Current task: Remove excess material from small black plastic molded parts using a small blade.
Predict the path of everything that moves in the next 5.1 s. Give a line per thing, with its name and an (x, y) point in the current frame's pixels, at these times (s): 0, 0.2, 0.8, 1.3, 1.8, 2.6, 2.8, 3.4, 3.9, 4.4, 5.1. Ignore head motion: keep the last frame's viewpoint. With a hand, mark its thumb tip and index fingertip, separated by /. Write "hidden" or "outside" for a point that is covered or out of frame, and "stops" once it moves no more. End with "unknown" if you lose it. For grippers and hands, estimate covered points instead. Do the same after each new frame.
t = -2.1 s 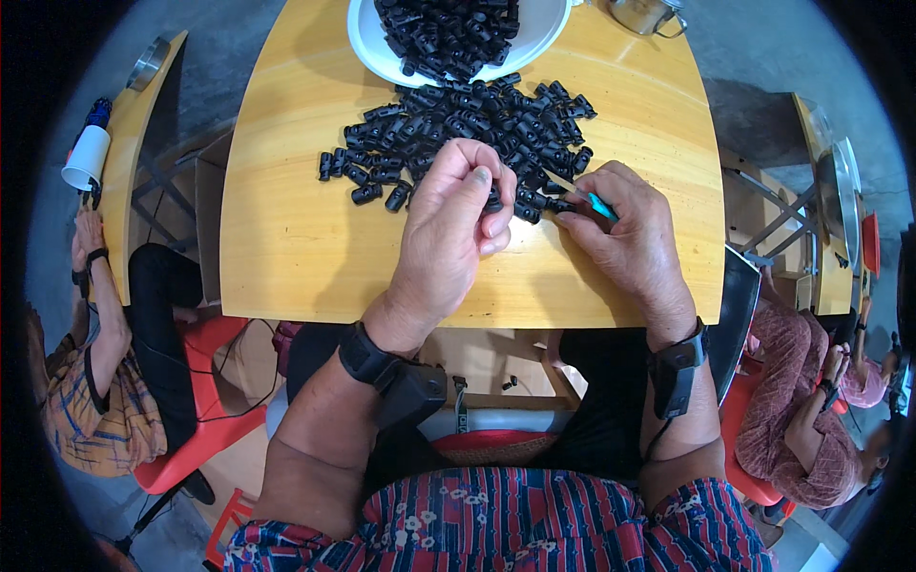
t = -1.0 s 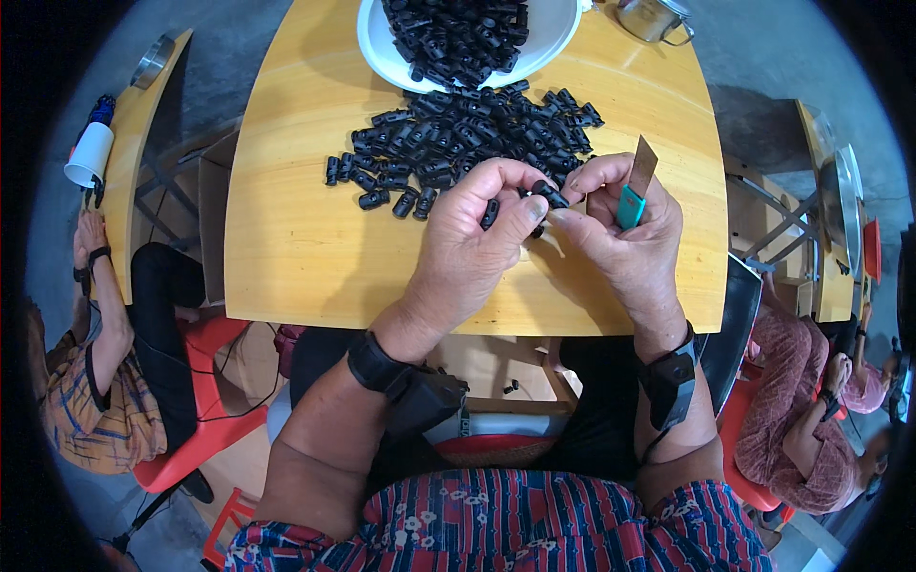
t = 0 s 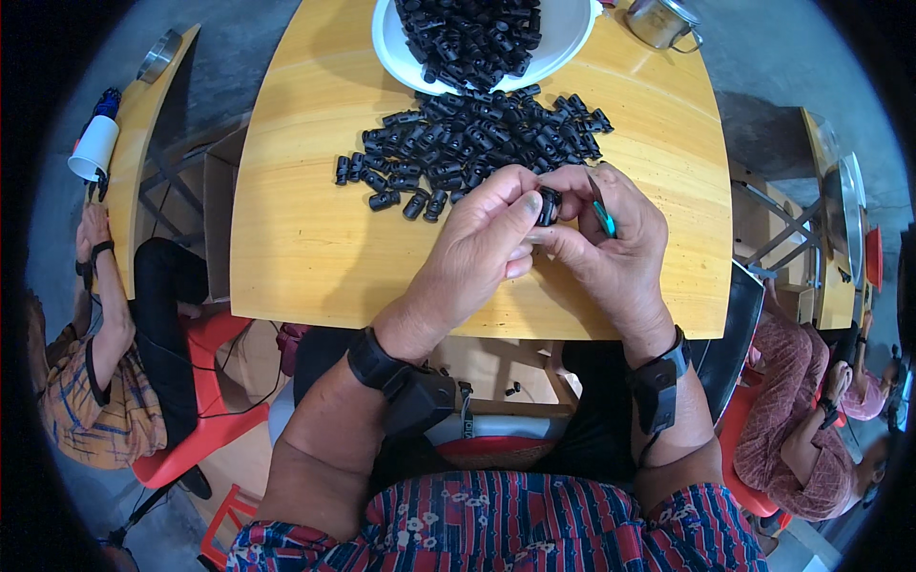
small knife with teal handle: (600, 206) (601, 196) (529, 208) (531, 206) (527, 211) (525, 212) (526, 212) (615, 173) (552, 239) (580, 216) (533, 212)
small black plastic part: (548, 206) (531, 195) (524, 194) (526, 197) (526, 196) (525, 198) (526, 198) (520, 192) (513, 189) (519, 190) (526, 197)
left hand: (534, 190)/(555, 201) (516, 180)/(539, 194) (514, 187)/(525, 200) (511, 184)/(531, 199) (509, 186)/(530, 200) (512, 191)/(530, 201) (514, 190)/(532, 200) (506, 177)/(525, 200) (495, 177)/(524, 184) (503, 178)/(528, 183) (509, 181)/(531, 203)
right hand: (533, 232)/(550, 182) (551, 215)/(560, 189) (525, 220)/(546, 218) (525, 219)/(542, 217) (522, 226)/(542, 215) (519, 227)/(541, 217) (520, 227)/(541, 217) (602, 184)/(571, 189) (532, 241)/(529, 188) (542, 227)/(549, 186) (521, 227)/(549, 224)

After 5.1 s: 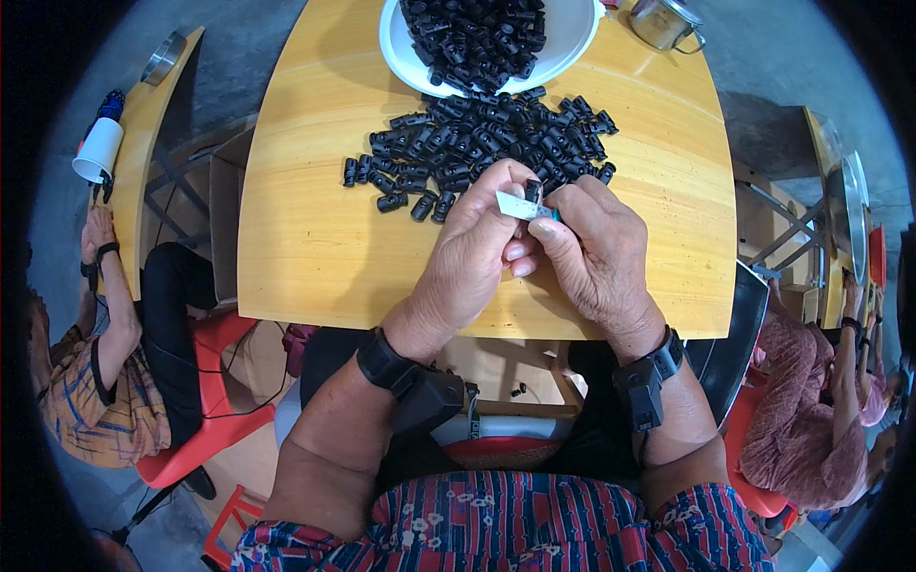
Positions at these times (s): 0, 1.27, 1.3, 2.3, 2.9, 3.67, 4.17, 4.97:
small knife with teal handle: (540, 212) (535, 207) (536, 207) (529, 203) (571, 221) (568, 228) (587, 204) (594, 187)
left hand: (516, 180)/(538, 202) (518, 183)/(533, 195) (518, 184)/(533, 196) (516, 184)/(534, 193) (506, 172)/(533, 179) (515, 179)/(537, 181) (520, 178)/(533, 193) (522, 184)/(554, 198)
right hand: (528, 226)/(555, 223) (528, 221)/(549, 223) (528, 221)/(549, 223) (523, 215)/(547, 218) (539, 224)/(548, 181) (532, 229)/(546, 179) (537, 221)/(544, 169) (546, 222)/(538, 172)

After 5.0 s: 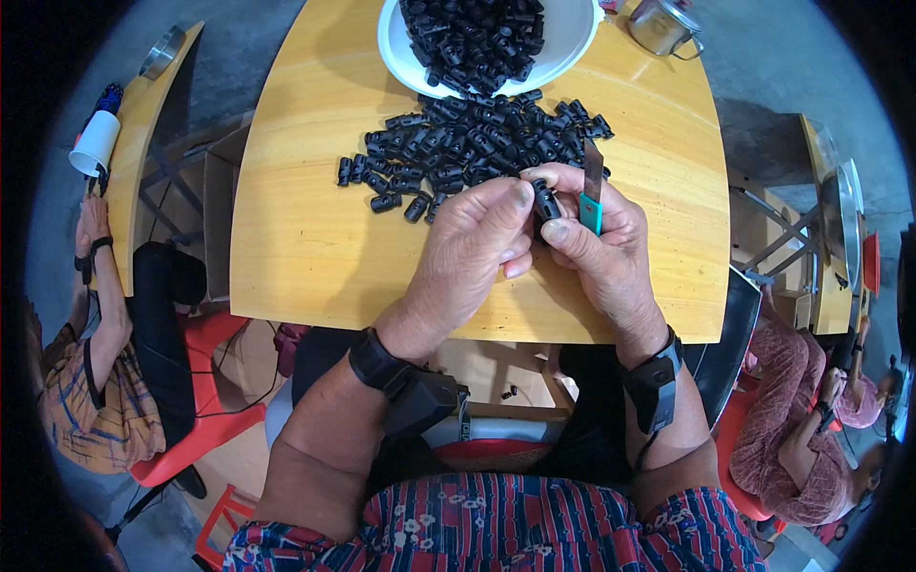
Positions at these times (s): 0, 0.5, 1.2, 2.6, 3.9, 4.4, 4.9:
small knife with teal handle: (591, 194) (633, 185) (560, 231) (610, 196) (605, 186) (594, 191) (595, 192)
small black plastic part: (545, 202) (493, 208) hidden hidden hidden hidden hidden
left hand: (519, 191)/(551, 206) (487, 169)/(506, 196) (483, 170)/(501, 174) (533, 199)/(537, 193) (526, 189)/(540, 191) (528, 184)/(535, 194) (527, 188)/(537, 197)
right hand: (542, 230)/(535, 178) (575, 201)/(580, 164) (551, 245)/(550, 225) (547, 220)/(556, 203) (554, 206)/(549, 179) (535, 228)/(534, 176) (537, 232)/(536, 179)

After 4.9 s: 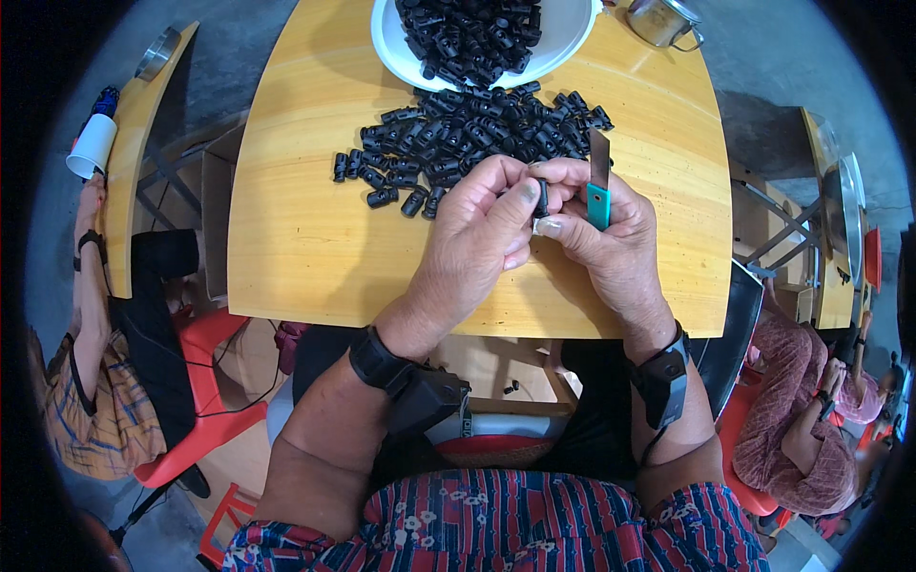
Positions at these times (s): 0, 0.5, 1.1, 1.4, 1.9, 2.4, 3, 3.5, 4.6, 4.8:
small knife with teal handle: (598, 186) (603, 187) (591, 191) (598, 194) (598, 192) (597, 192) (601, 216) (598, 190) stops
left hand: (529, 182)/(538, 191) (524, 183)/(553, 180) (530, 184)/(539, 195) (531, 185)/(542, 198) (527, 182)/(553, 195) (526, 178)/(547, 196) (522, 179)/(530, 192) (530, 181)/(536, 199) stops
right hand: (539, 226)/(537, 173) (537, 225)/(547, 164) (531, 233)/(542, 175) (530, 232)/(540, 177) (527, 232)/(539, 176) (527, 233)/(538, 175) (535, 225)/(551, 189) (540, 219)/(540, 174) (546, 216)/(546, 163) (534, 223)/(542, 165)

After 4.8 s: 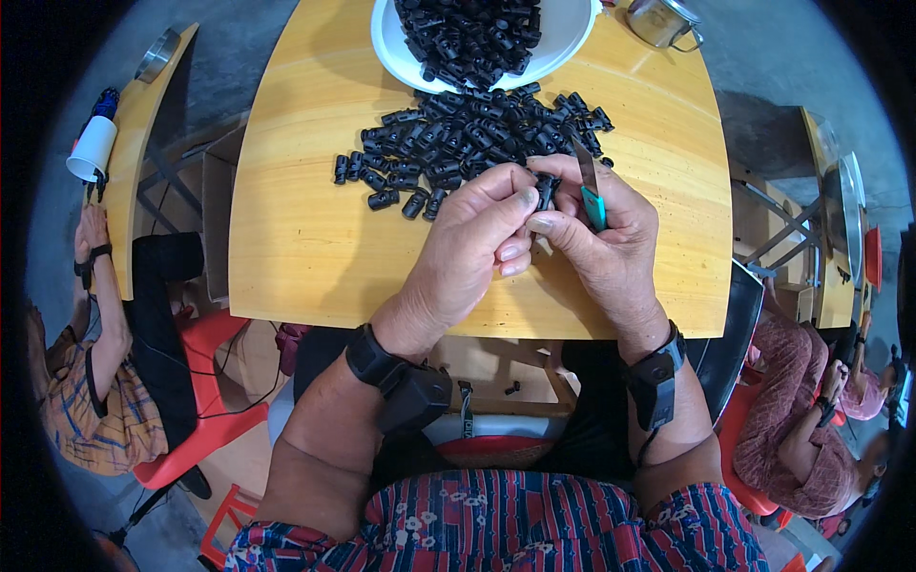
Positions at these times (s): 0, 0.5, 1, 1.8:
small knife with teal handle: (590, 189) (557, 187) (526, 205) (527, 203)
small black plastic part: (545, 192) (521, 185) stops
left hand: (528, 187)/(534, 206) (506, 174)/(527, 188) (503, 175)/(523, 191) (509, 182)/(525, 186)
right hand: (531, 224)/(539, 166) (560, 198)/(557, 193) (521, 223)/(547, 213) (524, 217)/(547, 214)

